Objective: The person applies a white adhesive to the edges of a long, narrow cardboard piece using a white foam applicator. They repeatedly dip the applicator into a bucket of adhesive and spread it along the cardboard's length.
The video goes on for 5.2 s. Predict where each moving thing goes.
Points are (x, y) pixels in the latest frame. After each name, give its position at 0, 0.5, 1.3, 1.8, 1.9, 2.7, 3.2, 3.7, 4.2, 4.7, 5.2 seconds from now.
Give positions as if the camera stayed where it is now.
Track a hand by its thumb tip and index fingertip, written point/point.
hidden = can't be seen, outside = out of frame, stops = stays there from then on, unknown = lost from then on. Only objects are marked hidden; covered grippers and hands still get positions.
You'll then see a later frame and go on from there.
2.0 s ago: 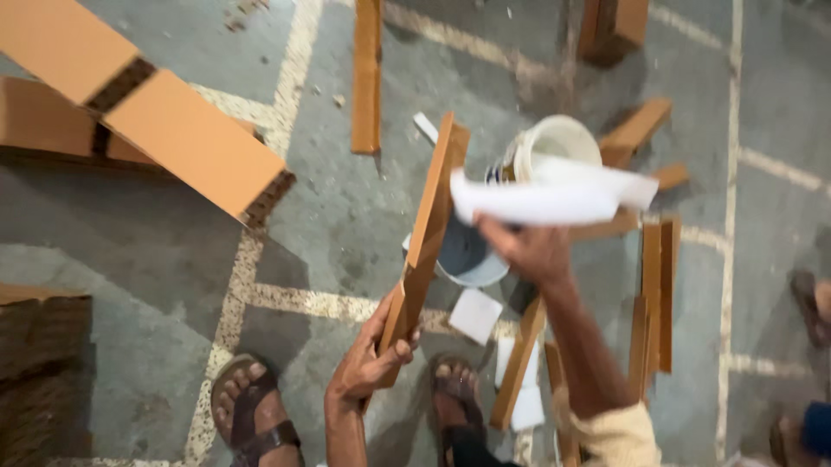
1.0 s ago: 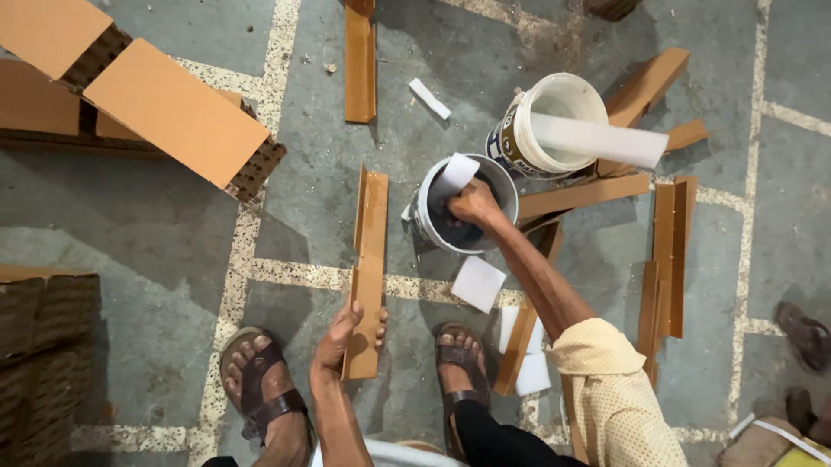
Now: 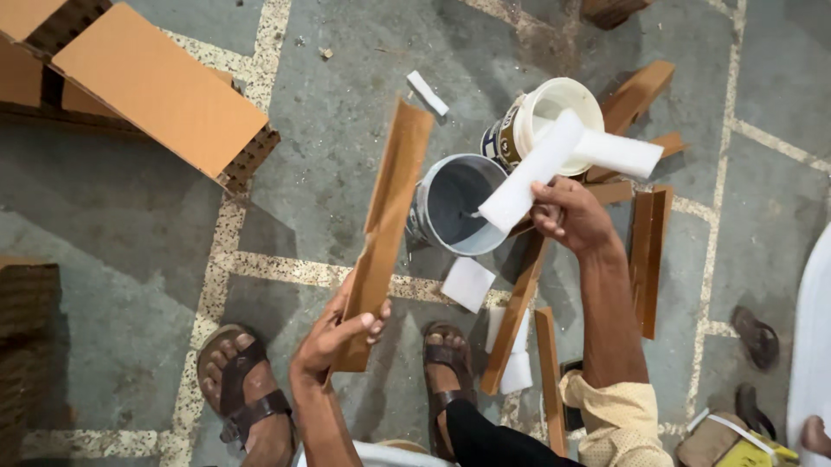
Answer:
notched brown cardboard angle strip: (384, 236) (431, 243) (430, 239) (419, 230) (415, 227) (425, 231) (416, 225) (418, 227) (410, 225) (382, 222) (354, 232)
white foam applicator strip: (532, 171) (571, 146) (569, 145) (478, 252) (533, 212) (567, 91) (607, 136) (562, 130) (512, 130) (462, 98) (395, 236)
left hand: (369, 320)/(370, 262) (403, 332)/(408, 268) (408, 334)/(406, 267) (398, 329)/(396, 257) (395, 329)/(392, 256) (401, 336)/(404, 261) (393, 332)/(392, 259) (392, 333)/(391, 260) (392, 332)/(388, 258) (367, 301)/(370, 242) (346, 299)/(345, 254)
right hand: (539, 185)/(548, 213) (523, 172)/(522, 179) (516, 142)/(521, 128) (457, 257)/(448, 245) (491, 224)/(485, 217) (508, 119)/(508, 124) (534, 152)/(526, 157) (507, 152)/(503, 155) (472, 162)/(462, 162) (438, 125)/(433, 120) (388, 252)/(372, 248)

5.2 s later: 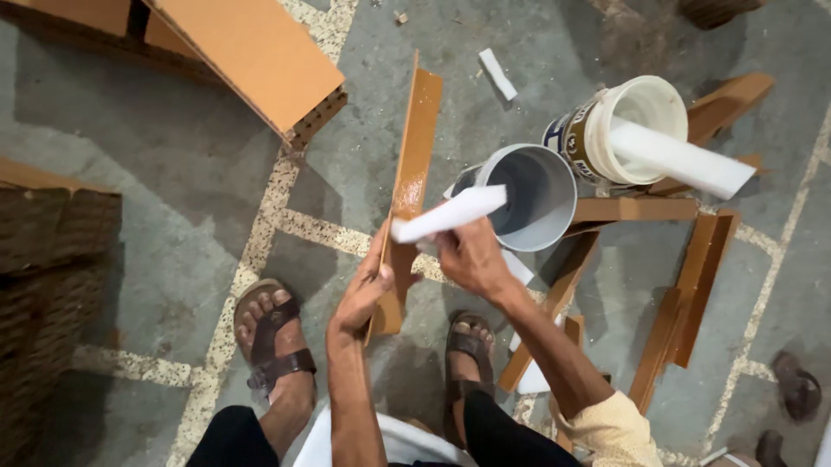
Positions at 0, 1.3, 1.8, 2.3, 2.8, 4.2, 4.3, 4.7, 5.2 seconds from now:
notched brown cardboard angle strip: (408, 201) (386, 202) (389, 210) (381, 202) (375, 205) (370, 209) (372, 208) stops
white foam applicator strip: (449, 214) (506, 181) (518, 210) (407, 260) (417, 135) (417, 210) (436, 196) (394, 123) (417, 213)
left hand: (389, 269)/(391, 221) (360, 232)/(399, 227) (379, 245)/(399, 244) (372, 247)/(390, 248) (366, 248)/(384, 248) (355, 246)/(379, 255) stops
right hand: (438, 229)/(423, 222) (506, 206)/(511, 203) (496, 236)/(496, 235) (407, 269)/(393, 237) (404, 169)/(408, 160) (410, 219)/(391, 202) (429, 221)/(414, 209) (394, 145)/(386, 133) (422, 238)/(417, 235)

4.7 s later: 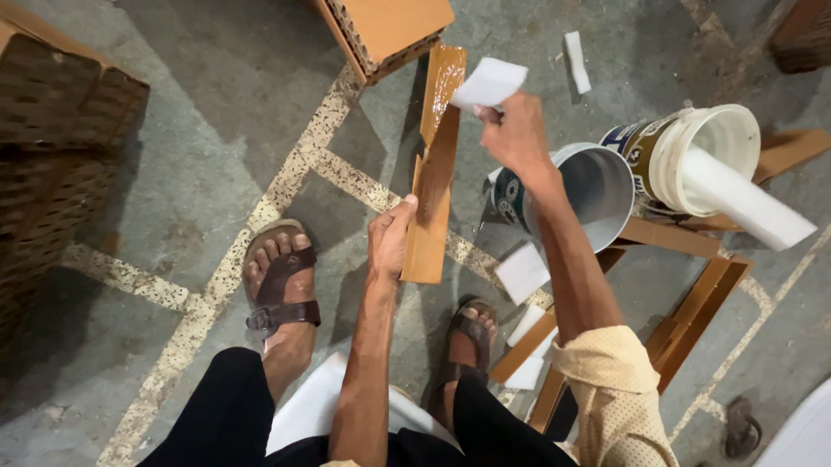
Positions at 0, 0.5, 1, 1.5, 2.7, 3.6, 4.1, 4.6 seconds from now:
notched brown cardboard angle strip: (435, 163) (436, 162) (434, 164) (434, 163) (455, 143) stops
white foam applicator strip: (488, 84) (481, 184) (535, 103) (500, 126) (571, 165) (617, 215) (480, 255) (520, 140)
left hand: (410, 199)/(429, 214) (408, 198)/(425, 213) (402, 199)/(423, 204) (408, 199)/(423, 211) (418, 211)/(439, 203) (444, 219)/(456, 214) (441, 219)/(451, 214) (436, 217)/(444, 218)
right hand: (480, 107)/(476, 92) (479, 211)/(472, 206) (501, 128)/(496, 129) (476, 161)/(477, 156) (555, 181)/(552, 167) (606, 229)/(608, 240) (481, 256)/(476, 229) (493, 160)/(498, 154)

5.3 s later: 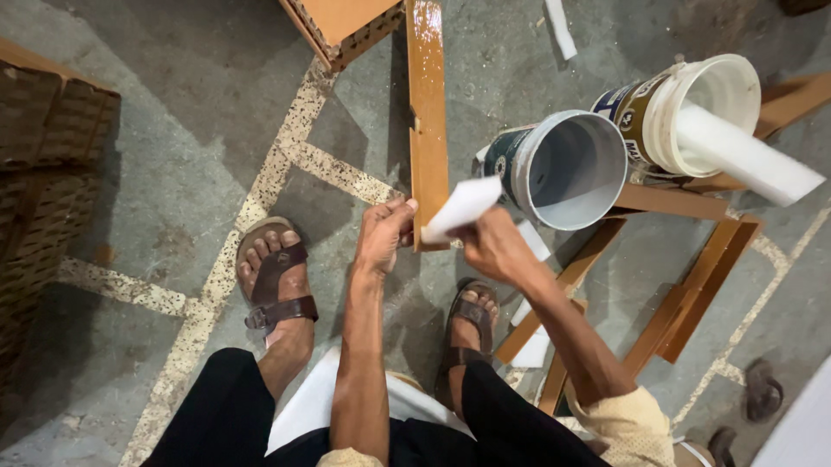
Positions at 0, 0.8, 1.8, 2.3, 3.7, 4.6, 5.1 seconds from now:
notched brown cardboard angle strip: (428, 125) (429, 122) (422, 123) (424, 115) (400, 191) (437, 180) (448, 183)
white foam applicator strip: (461, 210) (479, 243) (520, 217) (472, 254) (540, 171) (632, 222) (554, 266)
left hand: (414, 203)/(423, 202) (412, 197)/(417, 188) (409, 194)/(414, 182) (406, 191)/(401, 162) (295, 188)/(318, 152) (370, 193)/(365, 133) (441, 214)/(418, 143)
right hand: (465, 233)/(449, 225) (477, 260)/(459, 248) (490, 219)/(477, 207) (462, 272)/(442, 259) (548, 197)/(559, 194) (644, 239)/(632, 256) (503, 239)/(538, 222)

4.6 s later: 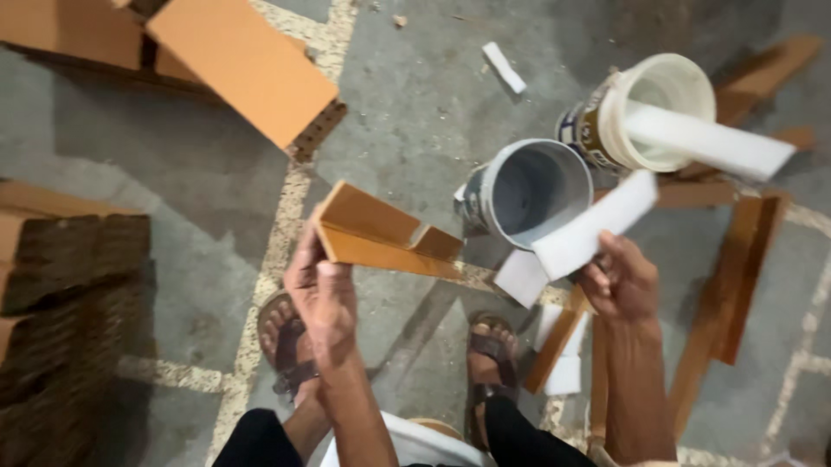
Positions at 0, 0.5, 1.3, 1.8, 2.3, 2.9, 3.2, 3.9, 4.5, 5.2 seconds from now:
notched brown cardboard angle strip: (387, 237) (388, 239) (416, 239) (415, 236) (419, 231) (432, 240) (438, 247) (427, 235) (407, 273) (407, 271)
white foam applicator strip: (595, 226) (484, 291) (539, 301) (548, 294) (514, 288) (548, 284) (532, 283) (496, 192) (394, 136) (399, 184)
left hand: (327, 263)/(319, 214) (383, 268)/(359, 212) (408, 261)/(386, 210) (405, 264)/(386, 212) (410, 263)/(390, 212) (411, 256)/(394, 212) (415, 258)/(399, 211) (398, 222)/(424, 223) (385, 261)/(403, 272) (393, 267)/(403, 275)
right hand: (611, 239)/(605, 258) (433, 277)/(459, 256) (471, 266)/(484, 244) (477, 268)/(484, 251) (469, 273)/(471, 257) (493, 260)/(501, 244) (492, 247)/(497, 232) (458, 197)/(466, 185) (407, 156)/(399, 143) (427, 216)/(412, 208)

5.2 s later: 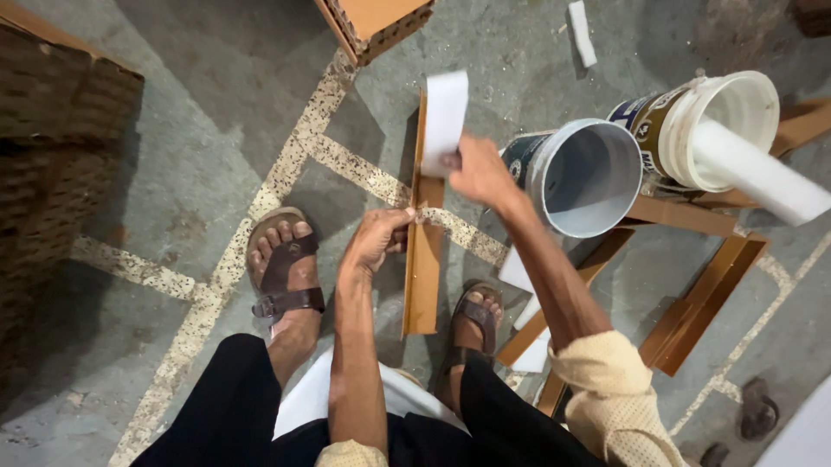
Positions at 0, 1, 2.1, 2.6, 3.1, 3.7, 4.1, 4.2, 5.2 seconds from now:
notched brown cardboard angle strip: (425, 218) (422, 209) (423, 208) (426, 203) (427, 204) (451, 190) (453, 187) (453, 186) (449, 175)
white foam applicator strip: (444, 122) (529, 128) (461, 156) (482, 149) (623, 216) (571, 159) (572, 156) (582, 156) (701, 237)
grey-blue adhesive bucket: (576, 176) (576, 176) (576, 176) (576, 176) (576, 176) (576, 176) (576, 176) (579, 178) (564, 198)
left hand: (411, 210)/(417, 221) (406, 204)/(415, 217) (410, 204)/(416, 214) (413, 200)/(411, 198) (407, 199)/(408, 202) (425, 206)/(429, 222) (441, 245)/(431, 253) stops
right hand: (462, 167)/(447, 153) (498, 161)/(493, 156) (462, 176)/(446, 163) (473, 168)/(464, 162) (554, 214)/(561, 195) (565, 176)/(560, 162) (573, 187)/(575, 177) (591, 180)/(598, 171) (639, 231)/(642, 226)

